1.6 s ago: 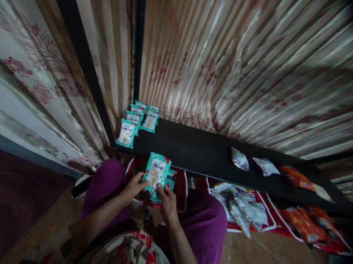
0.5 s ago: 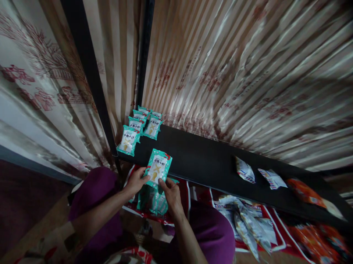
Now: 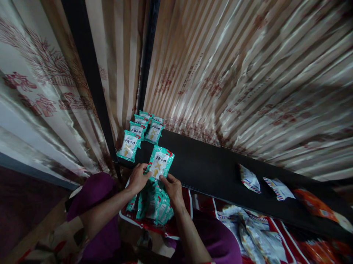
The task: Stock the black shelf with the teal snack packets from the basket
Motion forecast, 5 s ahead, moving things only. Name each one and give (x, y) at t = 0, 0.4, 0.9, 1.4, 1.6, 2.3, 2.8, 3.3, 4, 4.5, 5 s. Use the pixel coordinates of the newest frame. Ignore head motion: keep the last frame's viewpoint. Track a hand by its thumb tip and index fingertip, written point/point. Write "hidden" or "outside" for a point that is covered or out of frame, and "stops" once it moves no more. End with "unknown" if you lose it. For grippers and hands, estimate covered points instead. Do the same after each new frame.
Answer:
teal snack packet: (159, 164) (160, 154) (159, 146) (155, 139) (154, 138) (152, 137) stops
teal snack packet: hidden hidden hidden hidden hidden hidden hidden hidden (155, 204) (156, 206) (159, 211)
left hand: (150, 173)/(150, 168) (149, 166)/(150, 157) (154, 163)/(155, 151) (153, 157)/(154, 146) (152, 156)/(153, 145) (151, 155)/(152, 146) (150, 156)/(152, 147) (153, 156)/(155, 154) (153, 203)/(150, 195) (156, 204)/(153, 203) unknown
right hand: (160, 175)/(159, 174) (160, 164)/(160, 163) (160, 154)/(159, 155) (157, 148)/(155, 147) (155, 146)/(154, 146) (154, 145)/(154, 145) (154, 146)/(153, 144) (165, 167)/(165, 164) (159, 212)/(160, 214) (162, 212)/(162, 208) (168, 214)/(166, 209)

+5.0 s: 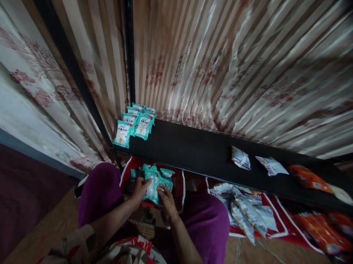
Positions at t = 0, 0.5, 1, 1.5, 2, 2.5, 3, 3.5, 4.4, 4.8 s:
right hand: (159, 187)/(158, 185) (149, 196)/(156, 184) (150, 196)/(155, 186) (151, 202)/(156, 188) (151, 201)/(157, 186) (155, 200)/(158, 185) (158, 204)/(154, 184) (156, 204)/(149, 186) (158, 197)/(156, 187) (158, 190)/(158, 185)

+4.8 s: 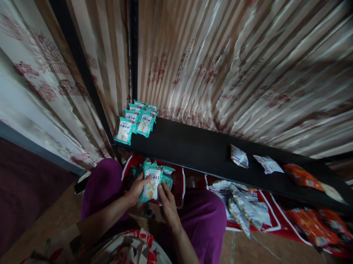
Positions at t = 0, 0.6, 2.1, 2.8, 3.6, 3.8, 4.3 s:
teal snack packet: (151, 184) (152, 184) (152, 163) (147, 136) (142, 131) stops
left hand: (152, 177)/(152, 172) (153, 177)/(153, 172) (147, 164)/(145, 160) (140, 159)/(143, 148) (140, 152)/(142, 143) stops
right hand: (160, 186)/(159, 181) (158, 186)/(158, 178) (153, 167)/(154, 162) (147, 140)/(149, 136) (143, 134)/(147, 131) stops

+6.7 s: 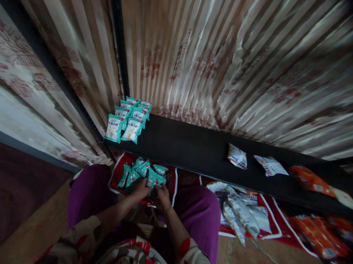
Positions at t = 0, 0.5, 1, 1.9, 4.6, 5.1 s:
teal snack packet: (156, 180) (150, 178) (144, 181) (140, 182) (142, 186) (148, 171)
left hand: (151, 189)/(150, 181) (149, 179)/(146, 176) (146, 176)/(145, 174) (142, 171)/(143, 173) (143, 171)/(143, 172) (150, 158)/(150, 161)
right hand: (156, 184)/(156, 184) (154, 180)/(156, 180) (150, 183)/(149, 178) unknown

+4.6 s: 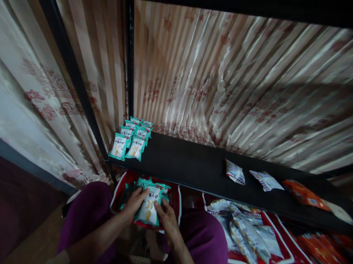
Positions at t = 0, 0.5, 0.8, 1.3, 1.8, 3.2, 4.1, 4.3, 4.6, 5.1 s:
teal snack packet: (149, 205) (155, 189) (161, 180) (165, 163) (166, 152) (163, 133) (159, 131) stops
left hand: (150, 188)/(149, 190) (156, 175)/(155, 179) unknown
right hand: (157, 200)/(154, 196) (161, 190)/(157, 186) (164, 184)/(161, 179) (167, 164)/(165, 166) (168, 152)/(167, 155) (163, 138)/(164, 137) (161, 136)/(161, 135) (161, 136)/(161, 135) (160, 136)/(160, 135) (165, 141)/(166, 140)

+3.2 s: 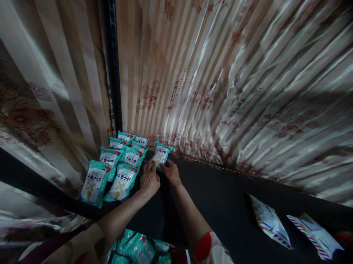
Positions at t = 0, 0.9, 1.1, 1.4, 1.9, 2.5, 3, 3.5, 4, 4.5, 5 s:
teal snack packet: hidden hidden hidden hidden hidden hidden (140, 256) outside outside outside outside
left hand: (154, 175)/(155, 162) (152, 173)/(154, 162) (152, 173)/(154, 162) (152, 174)/(153, 163) (152, 185)/(155, 176) outside outside/(131, 243) outside outside outside outside
right hand: (161, 164)/(162, 161) (158, 160)/(158, 158) (157, 161)/(158, 158) (157, 161)/(157, 158) (164, 171)/(165, 166) (157, 258)/(153, 248) outside/(145, 259) outside outside outside outside

